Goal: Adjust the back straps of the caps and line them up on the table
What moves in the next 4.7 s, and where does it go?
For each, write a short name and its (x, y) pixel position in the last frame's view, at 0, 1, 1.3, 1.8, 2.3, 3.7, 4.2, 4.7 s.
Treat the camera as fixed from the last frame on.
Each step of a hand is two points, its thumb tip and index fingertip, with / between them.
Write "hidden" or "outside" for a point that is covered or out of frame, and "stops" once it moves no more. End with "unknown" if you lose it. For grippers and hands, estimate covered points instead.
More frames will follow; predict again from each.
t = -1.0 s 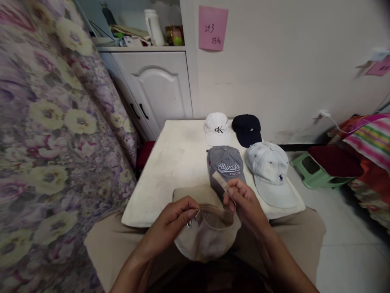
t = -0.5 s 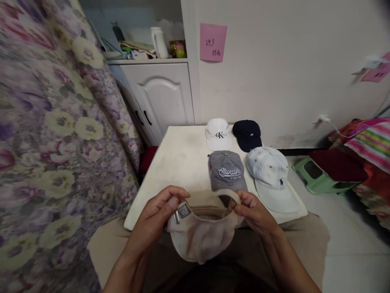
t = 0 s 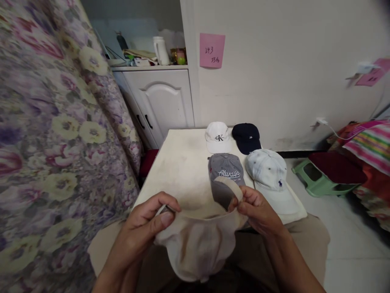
beige baseball cap: (200, 241) (199, 224) (195, 227) (187, 230) (185, 225) (179, 149) stops
left hand: (172, 212)/(175, 210) (178, 204)/(185, 200) (172, 201)/(178, 193) (159, 213)/(161, 202) (153, 192)/(162, 189) (170, 155)/(170, 152) (169, 165)/(165, 163) unknown
right hand: (238, 208)/(234, 204) (223, 196)/(214, 188) (221, 196)/(213, 187) (220, 196)/(209, 189) (217, 204)/(210, 199) (194, 211)/(191, 214) (193, 215)/(191, 217) (216, 215)/(214, 218)

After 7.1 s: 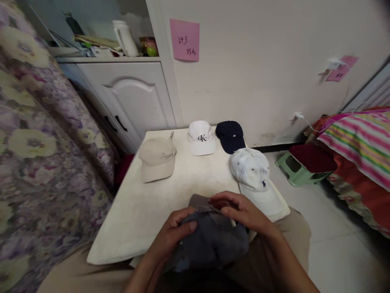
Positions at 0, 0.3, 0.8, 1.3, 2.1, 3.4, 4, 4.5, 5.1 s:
left hand: (198, 224)/(202, 222) (201, 222)/(204, 224) (212, 219)/(210, 221) (206, 207)/(203, 214) (208, 193)/(204, 193) (208, 194)/(203, 195) (209, 199)/(206, 200) (207, 202)/(203, 199) (205, 194)/(198, 196)
right hand: (223, 211)/(213, 200) (217, 219)/(214, 211) (215, 222)/(211, 210) (213, 215)/(209, 205) (212, 195)/(209, 188) (209, 202)/(206, 195) (212, 204)/(212, 198) (218, 196)/(222, 198) (212, 200)/(205, 195)

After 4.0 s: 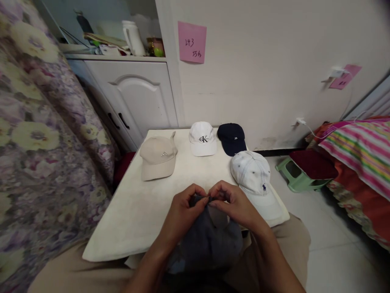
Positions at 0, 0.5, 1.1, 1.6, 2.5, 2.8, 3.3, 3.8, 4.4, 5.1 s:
left hand: (209, 199)/(206, 200) (207, 201)/(203, 199) (206, 194)/(198, 196) (206, 197)/(200, 198) (202, 205)/(202, 209) (205, 205)/(202, 210) (205, 206)/(200, 211) (205, 205)/(204, 208) (205, 204)/(198, 204) (205, 204)/(201, 202)
right hand: (212, 204)/(212, 198) (218, 196)/(223, 198) (212, 200)/(205, 195) (209, 207)/(205, 195) (210, 210)/(207, 204) (208, 212)/(206, 205) (208, 211)/(206, 204) (210, 210)/(207, 204) (209, 211)/(205, 204) (208, 209)/(204, 202)

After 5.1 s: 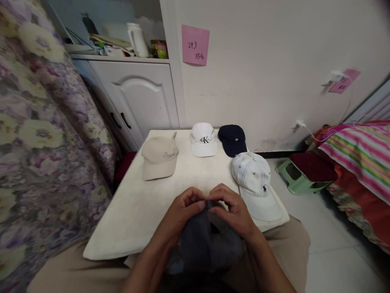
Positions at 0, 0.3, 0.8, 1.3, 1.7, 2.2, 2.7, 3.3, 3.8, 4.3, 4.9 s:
left hand: (207, 203)/(203, 202) (207, 200)/(202, 204) (205, 203)/(202, 205) (208, 207)/(205, 206) (206, 205)/(203, 203) (206, 205)/(201, 202) (206, 204)/(200, 203) (207, 205)/(202, 202) (206, 207)/(204, 204) (206, 205)/(204, 200) (211, 210)/(210, 205)
right hand: (210, 208)/(206, 201) (213, 203)/(208, 199) (212, 209)/(209, 205) (211, 209)/(215, 210) (210, 206)/(212, 201) (215, 208)/(203, 201) (214, 204)/(208, 204) (215, 204)/(207, 200) (215, 202)/(210, 202) (216, 199)/(211, 198) (211, 201)/(213, 206)

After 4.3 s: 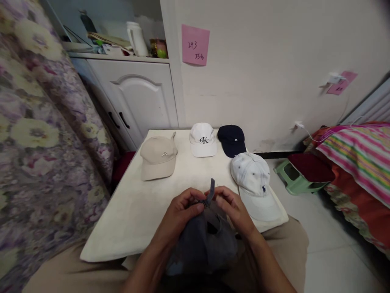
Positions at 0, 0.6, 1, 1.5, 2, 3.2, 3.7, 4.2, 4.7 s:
gray "Always" cap: (205, 239) (208, 241) (209, 242) (208, 235) (209, 234) (199, 221) (196, 217) (196, 219) (168, 162)
left hand: (206, 205)/(203, 200) (211, 210)/(210, 205) (207, 210)/(213, 202) (193, 196)/(189, 202) (193, 204)/(192, 201) unknown
right hand: (216, 200)/(211, 199) (210, 202)/(213, 206) (212, 201)/(214, 206) (234, 189)/(232, 191) (234, 207)/(233, 197) (228, 193)/(222, 193) (227, 193)/(216, 192) (219, 205)/(219, 195) (209, 208)/(203, 206)

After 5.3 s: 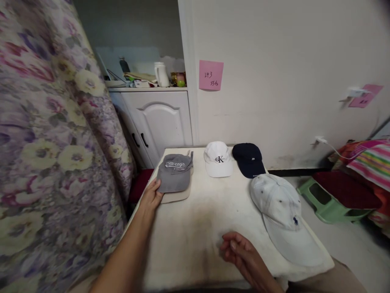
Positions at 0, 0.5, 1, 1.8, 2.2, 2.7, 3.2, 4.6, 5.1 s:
white CK cap: (218, 159) (218, 159) (218, 159) (218, 159) (218, 159) (218, 159) (222, 157) (223, 249) (243, 266)
left hand: (163, 178)/(163, 173) (162, 186)/(162, 180) (160, 193)/(160, 192) (168, 212)/(166, 211) (209, 198)/(209, 194) (215, 171)/(217, 170) (216, 171)/(217, 170) unknown
right hand: (232, 243)/(226, 240) (232, 244)/(226, 240) (232, 244)/(226, 240) (233, 244)/(226, 240) (235, 242)/(228, 238) (236, 240)/(227, 237) (237, 238)/(228, 233) (249, 235)/(239, 232) (276, 232)/(263, 216)

